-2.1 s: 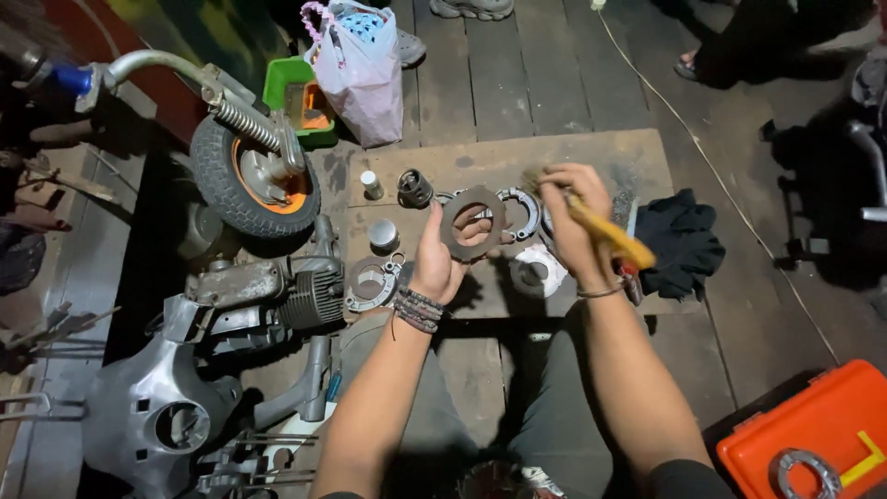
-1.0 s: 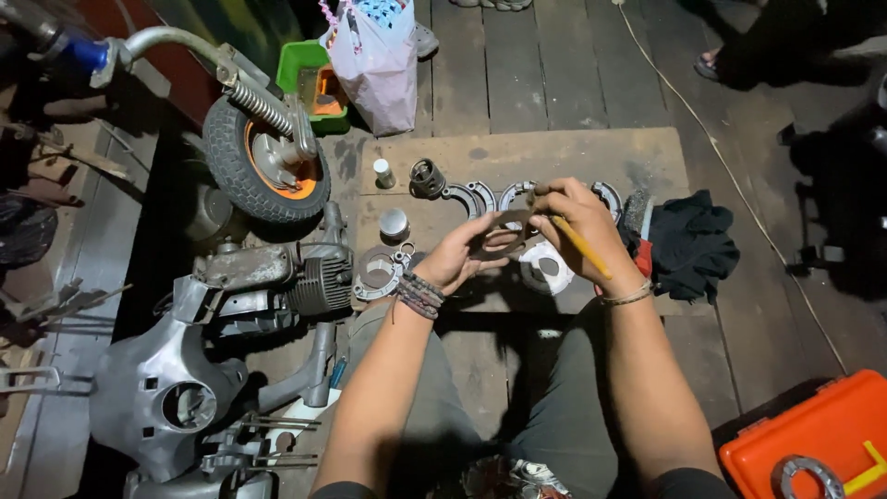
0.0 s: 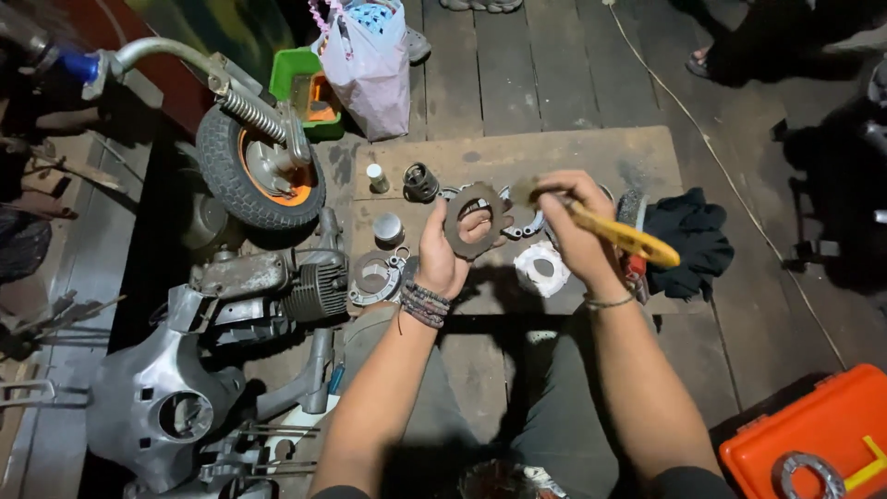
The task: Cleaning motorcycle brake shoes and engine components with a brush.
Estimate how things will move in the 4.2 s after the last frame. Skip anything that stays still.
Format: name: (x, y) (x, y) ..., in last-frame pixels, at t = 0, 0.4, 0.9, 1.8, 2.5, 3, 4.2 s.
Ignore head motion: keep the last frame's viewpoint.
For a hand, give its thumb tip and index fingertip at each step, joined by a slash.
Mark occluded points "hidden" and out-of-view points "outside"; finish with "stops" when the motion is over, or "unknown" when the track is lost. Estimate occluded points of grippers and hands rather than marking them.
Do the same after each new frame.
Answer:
yellow-handled brush: (599, 225) (589, 232) (578, 225) (566, 222) (540, 242) (539, 246) (570, 224)
brown ring-shaped clutch plate: (474, 220) (472, 219) (470, 216) (460, 211) (444, 202) (429, 199) (479, 218)
left hand: (440, 195)/(482, 192) (436, 193)/(475, 188) (430, 189)/(474, 188) (414, 189)/(453, 193) (401, 196)/(438, 185) (382, 186)/(425, 177) (452, 197)/(485, 186)
right hand: (541, 193)/(535, 188) (528, 205)/(523, 196) (526, 194)/(522, 182) (508, 209)/(502, 203) (485, 235)/(485, 226) (481, 248)/(479, 245) (502, 219)/(497, 219)

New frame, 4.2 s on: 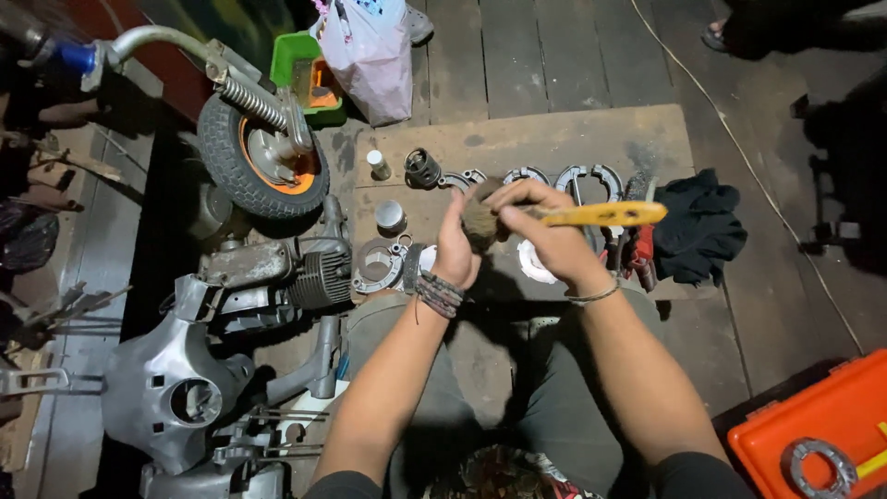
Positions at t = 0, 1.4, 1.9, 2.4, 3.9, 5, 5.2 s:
yellow-handled brush: (571, 216) (598, 204) (571, 228) (595, 221) (659, 232) (676, 238) (679, 243)
brown ring-shaped clutch plate: (480, 211) hidden hidden hidden (467, 257) stops
left hand: (451, 190)/(485, 178) (509, 247)/(482, 211) (491, 282)/(496, 251) (486, 274)/(491, 254) (534, 250)/(521, 232) (531, 246)/(522, 244) (530, 246)/(525, 245)
right hand: (501, 212)/(497, 213) (553, 191)/(557, 187) (531, 220)/(535, 216) (550, 206)/(553, 203) (611, 210)/(612, 202) (633, 212)/(634, 204) (633, 216)/(633, 208)

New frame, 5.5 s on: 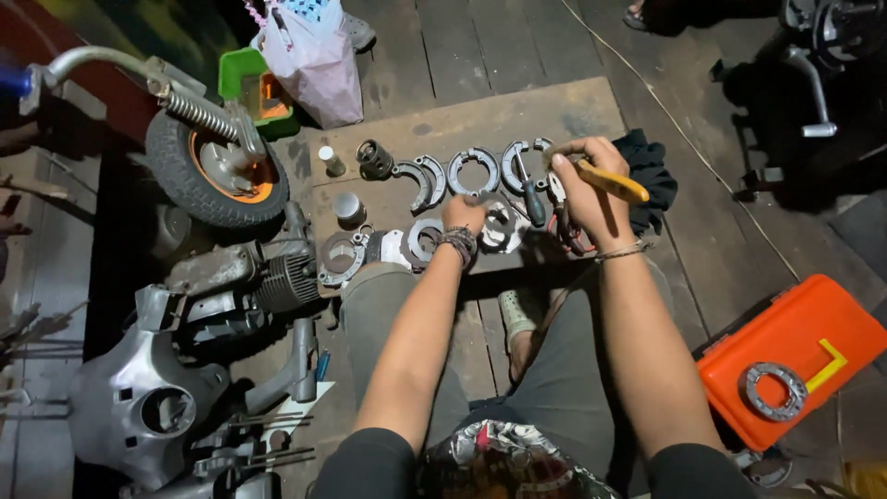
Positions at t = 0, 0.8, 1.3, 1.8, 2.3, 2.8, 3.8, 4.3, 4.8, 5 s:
yellow-handled brush: (599, 176) (578, 180) (533, 180) (525, 156) (537, 160) (521, 169) (493, 185) (497, 177) (497, 186) (493, 180)
dark grey ring-shaped clutch plate: (496, 218) (465, 182) (461, 184) (458, 185) (448, 185) stops
left hand: (483, 208)/(475, 203) (454, 172)/(452, 163) (432, 165)/(437, 169) (422, 161)/(413, 163) (413, 162)/(407, 160) (416, 164)/(430, 167) stops
right hand: (558, 160)/(559, 155) (541, 168)/(542, 160) (493, 165)/(502, 157) (475, 152)/(479, 134) (491, 144)/(507, 133) (483, 157)/(489, 142) (454, 167)/(451, 161) (466, 158)/(463, 147) (460, 170)/(456, 161) (455, 162)/(452, 155)

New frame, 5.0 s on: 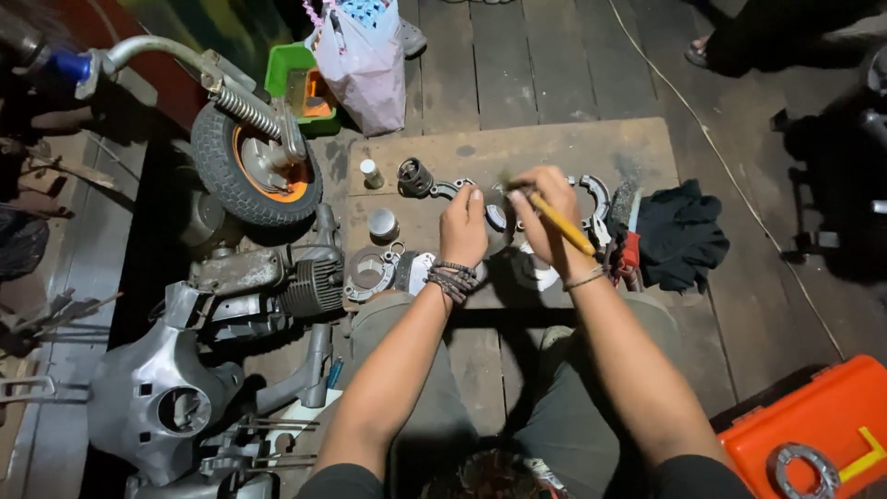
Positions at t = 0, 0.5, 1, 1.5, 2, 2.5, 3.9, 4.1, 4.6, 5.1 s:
yellow-handled brush: (552, 216) (559, 207) (554, 219) (538, 239) (541, 221) (553, 208) (533, 237) (547, 214) (560, 216) (544, 233)
right hand: (514, 192)/(511, 185) (525, 188)/(523, 178) (520, 199)/(515, 189) (497, 219)/(490, 210) (505, 203)/(498, 195) (525, 186)/(520, 175) (491, 219)/(484, 214) (519, 192)/(513, 185) (524, 194)/(517, 186) (503, 209)/(495, 205)

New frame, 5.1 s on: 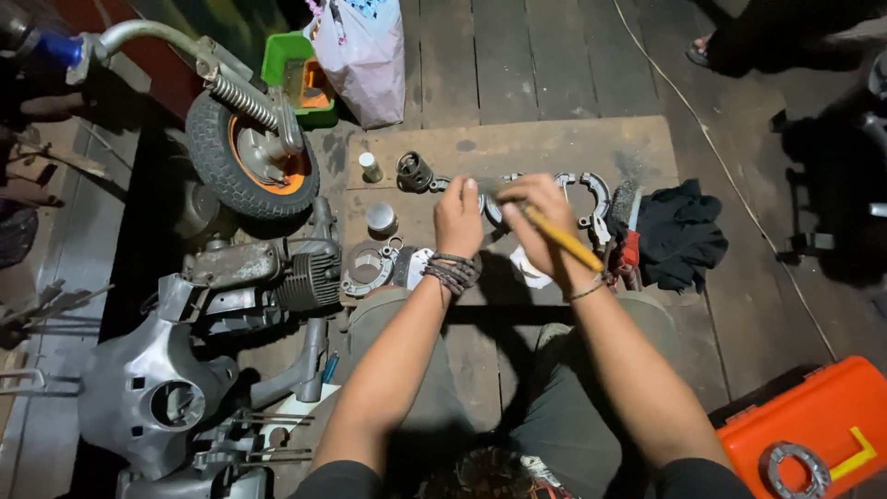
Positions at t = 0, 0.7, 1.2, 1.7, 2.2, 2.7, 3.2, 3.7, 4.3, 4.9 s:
yellow-handled brush: (546, 229) (589, 208) (549, 235) (543, 223) (549, 212) (542, 232) (539, 224) (547, 206) (556, 229) (558, 209)
right hand: (505, 204)/(497, 199) (550, 171)/(543, 165) (504, 209)/(497, 205) (509, 190)/(503, 183) (519, 188)/(512, 179) (502, 206)/(496, 200) (499, 199)/(492, 193) (523, 185)/(516, 178) (510, 207)/(502, 201) (531, 186)/(525, 176)

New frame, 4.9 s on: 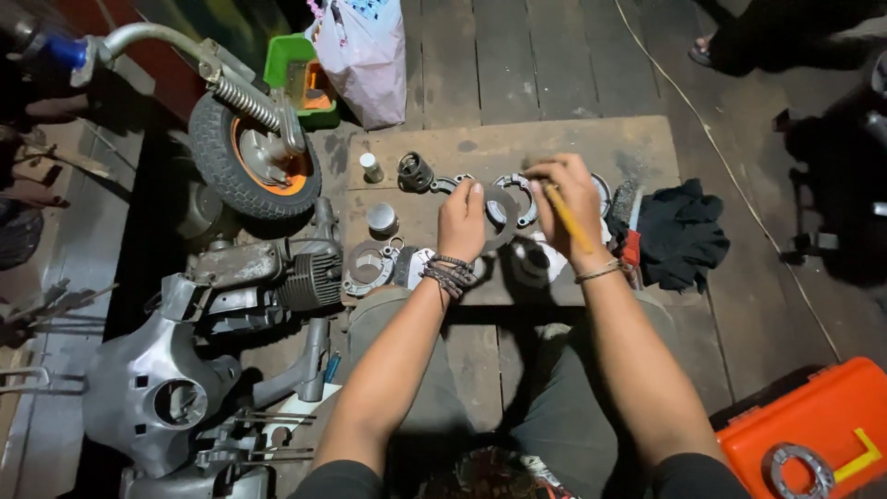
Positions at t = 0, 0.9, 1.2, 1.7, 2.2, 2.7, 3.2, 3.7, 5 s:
yellow-handled brush: (557, 208) (562, 202) (544, 210) (567, 200) (567, 217) (540, 231) (537, 225) (563, 194) (550, 217)
left hand: (474, 186)/(485, 188) (472, 185)/(480, 188) (474, 187)/(481, 189) (469, 183)/(478, 184) (463, 180)/(469, 177) (468, 186)/(473, 180) (464, 184)/(473, 182) (465, 181)/(465, 175) (476, 184)/(488, 220)
right hand: (531, 185)/(524, 176) (526, 180)/(520, 172) (520, 184)/(514, 179) (530, 176)/(526, 168) (526, 189)/(519, 183) (498, 211)/(492, 208) (497, 206)/(490, 200) (538, 163)/(537, 158) (505, 198)/(502, 190)

